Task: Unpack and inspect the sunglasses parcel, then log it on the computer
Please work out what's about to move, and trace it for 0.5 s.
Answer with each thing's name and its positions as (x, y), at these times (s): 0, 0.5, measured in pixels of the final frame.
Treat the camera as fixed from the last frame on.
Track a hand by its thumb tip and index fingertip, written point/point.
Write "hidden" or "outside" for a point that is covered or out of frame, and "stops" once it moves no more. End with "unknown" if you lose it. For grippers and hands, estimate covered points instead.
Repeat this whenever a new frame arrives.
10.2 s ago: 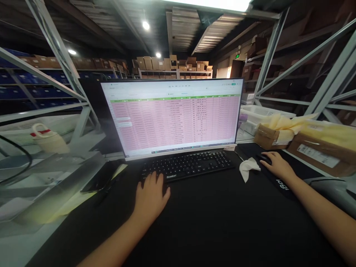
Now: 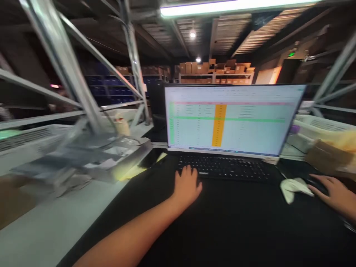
right hand: (305, 183)/(306, 177) (259, 174)/(256, 165)

